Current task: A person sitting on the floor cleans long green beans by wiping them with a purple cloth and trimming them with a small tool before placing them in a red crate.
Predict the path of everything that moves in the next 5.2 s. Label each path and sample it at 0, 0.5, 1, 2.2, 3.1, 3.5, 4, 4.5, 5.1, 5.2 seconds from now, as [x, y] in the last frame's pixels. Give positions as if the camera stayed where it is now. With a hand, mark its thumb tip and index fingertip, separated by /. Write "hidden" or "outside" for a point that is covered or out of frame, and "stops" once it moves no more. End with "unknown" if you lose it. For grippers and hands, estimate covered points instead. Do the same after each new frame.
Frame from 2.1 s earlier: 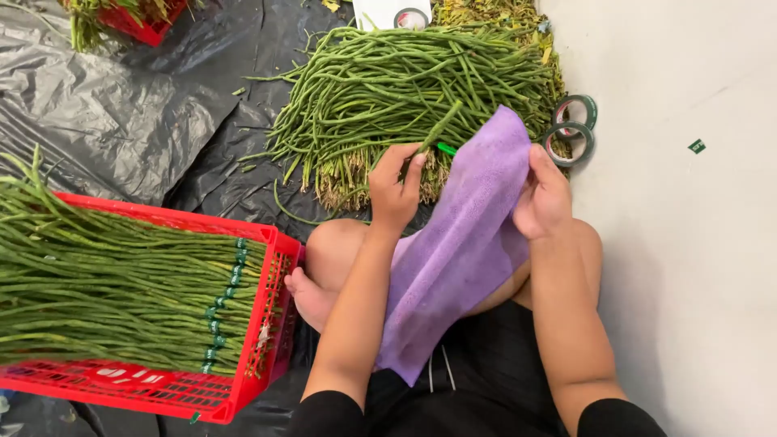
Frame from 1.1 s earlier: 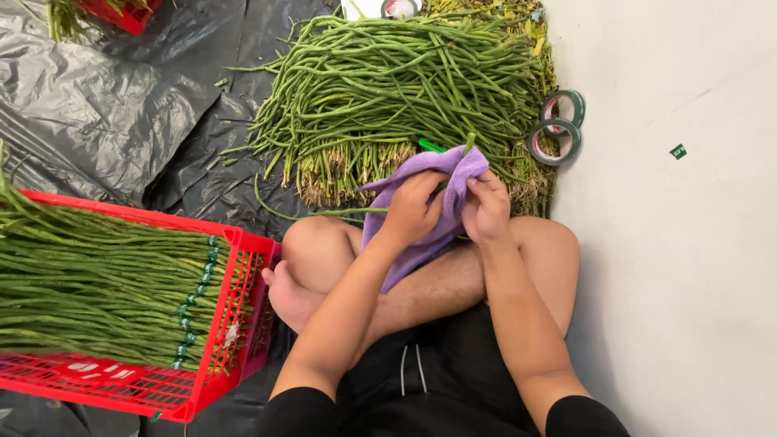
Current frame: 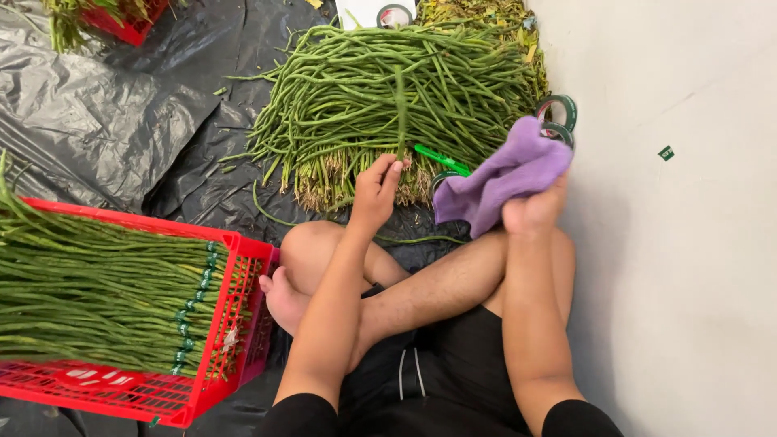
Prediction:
purple cloth: [507, 176] [448, 197] [439, 210] [428, 213] [497, 211] [539, 200] [551, 201] [570, 202] [579, 213] [583, 214]
long green bean: [401, 121] [429, 199] [394, 172] [340, 168] [218, 175] [428, 168] [416, 170] [414, 204] [422, 236] [419, 228]
left hand: [394, 163]/[409, 164] [424, 202]/[423, 200] [380, 160]/[389, 161] [297, 154]/[313, 160] [262, 154]/[271, 152] [395, 169]/[399, 151] [393, 172]/[385, 168] [403, 209]/[404, 205] [411, 228]/[407, 232] [403, 220]/[399, 224]
right hand: [532, 152]/[535, 147] [463, 174]/[460, 168] [416, 197]/[411, 189] [420, 209]/[413, 192] [532, 174]/[536, 165] [600, 181]/[617, 170] [615, 188]/[628, 180] [644, 200]/[655, 187] [642, 235]/[668, 204] [663, 236]/[697, 206]

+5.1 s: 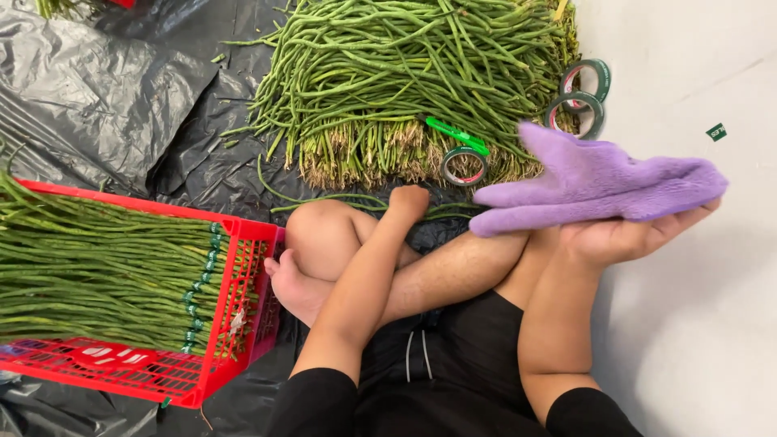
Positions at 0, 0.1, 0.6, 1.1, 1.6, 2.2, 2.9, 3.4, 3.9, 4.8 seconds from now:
purple cloth: [595, 186] [600, 186] [582, 178] [575, 171] [573, 172] [479, 195] [477, 198] [518, 162] [551, 188] [556, 318]
long green bean: [431, 209] [427, 200] [437, 201] [444, 191] [431, 152] [439, 152] [451, 163] [459, 178] [450, 184] [418, 206]
left hand: [419, 200]/[415, 204] [411, 192]/[407, 197] [425, 223]/[420, 209] [430, 200]/[432, 191] [414, 170]/[425, 156] [418, 167]/[429, 156] [443, 172]/[452, 157] [453, 188]/[453, 181] [457, 221]/[460, 211] [399, 278]/[405, 273]
right hand: [665, 211]/[698, 175] [689, 212]/[732, 178] [649, 169]/[671, 155] [638, 153]/[662, 144] [633, 152]/[658, 143] [482, 148]/[482, 148] [459, 169]/[467, 155] [511, 137]/[552, 115] [624, 180]/[626, 152] [668, 350]/[714, 316]

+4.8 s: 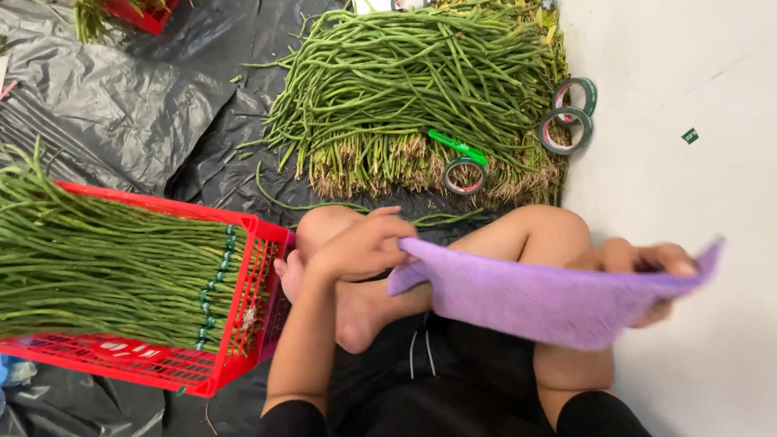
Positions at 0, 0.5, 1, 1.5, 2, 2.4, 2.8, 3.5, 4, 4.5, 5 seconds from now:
purple cloth: [552, 297] [466, 394] [443, 305] [432, 289] stops
left hand: [406, 260]/[411, 256] [266, 394]/[291, 367] [430, 278]/[437, 243] [448, 219]/[447, 207] [431, 203]/[428, 192] [408, 191]/[395, 179] [384, 175]/[370, 159] [380, 172]/[375, 168] [366, 158]/[371, 160] [387, 174]/[375, 176] [381, 171]/[375, 174]
right hand: [651, 309]/[685, 266] [720, 294]/[759, 234] [479, 219]/[487, 182] [462, 162]/[460, 157] [466, 163]/[472, 152] [476, 164]/[483, 147] [479, 160]/[480, 148] [472, 158]/[477, 147] [454, 166]/[461, 154] stops

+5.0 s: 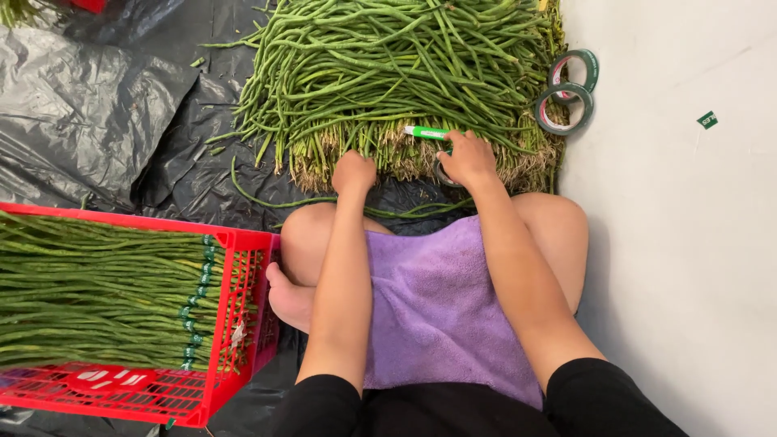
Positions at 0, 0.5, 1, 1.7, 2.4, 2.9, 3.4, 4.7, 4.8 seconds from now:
short green bean: hidden [339, 112] [412, 130] [424, 132] [425, 132] [422, 131] [430, 121] [422, 131] [414, 127]
left hand: [366, 161]/[359, 164] [329, 135]/[341, 139] [394, 141]/[399, 141] [351, 148]/[341, 147] [338, 144]/[343, 153] [346, 139]/[353, 146] [337, 124]/[335, 122] [413, 139]/[418, 137] [405, 138]/[413, 134]
right hand: [441, 153]/[448, 141] [440, 154]/[444, 140] [417, 134]/[415, 120] [430, 124]/[422, 126] [426, 127]/[420, 130] [414, 136]/[415, 136] [422, 125]/[416, 130] [425, 128]/[419, 123] [430, 122]/[429, 112]

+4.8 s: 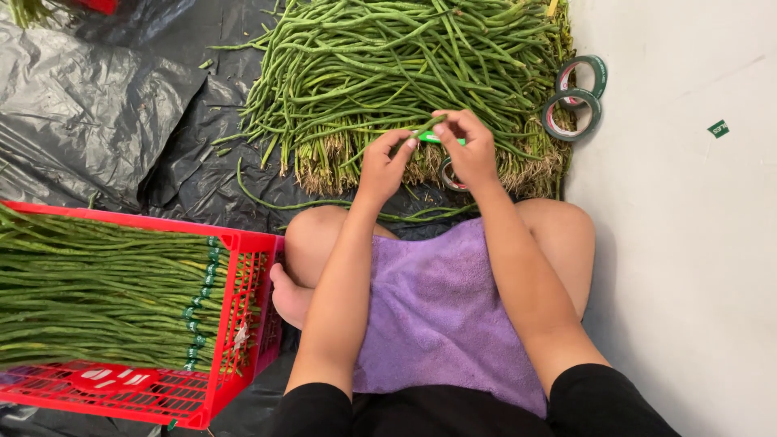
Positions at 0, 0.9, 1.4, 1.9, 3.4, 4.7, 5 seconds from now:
short green bean: [419, 130] [379, 127] [376, 117] [382, 123] [387, 128] [384, 130] [374, 126]
left hand: [410, 141]/[418, 137] [381, 132]/[396, 116] [377, 124]/[390, 107] [380, 125]/[395, 117] [384, 130]/[401, 125] [382, 135]/[394, 124] [369, 129]/[386, 123]
right hand: [434, 126]/[434, 116] [460, 142]/[467, 127] [443, 128]/[445, 122] [435, 133]/[435, 124] [434, 136]/[432, 128] [437, 137]/[435, 132] [442, 132]/[439, 127]

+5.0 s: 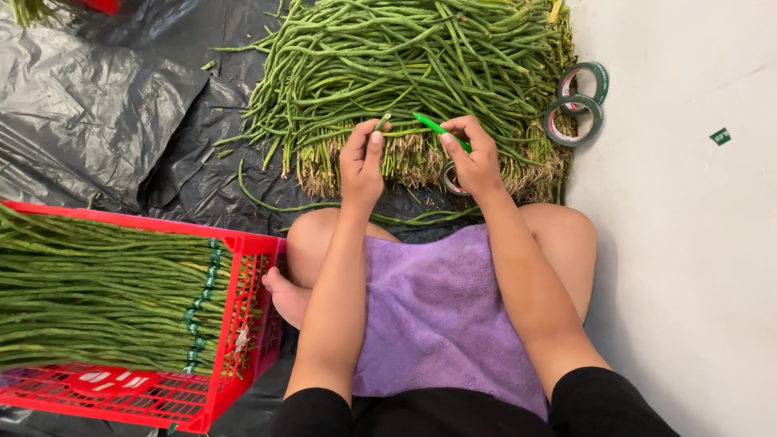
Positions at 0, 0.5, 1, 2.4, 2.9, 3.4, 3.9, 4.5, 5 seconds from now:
short green bean: [378, 129] [387, 131] [385, 130] [384, 133] [389, 135] [390, 144] [391, 140] [379, 131] [388, 133]
left hand: [373, 131]/[390, 125] [381, 132]/[401, 134] [381, 134]/[398, 134] [377, 134]/[395, 144] [386, 137]/[401, 138] [391, 141]/[400, 137] [387, 140]/[396, 132] [371, 136]/[392, 139] [385, 136]/[399, 131]

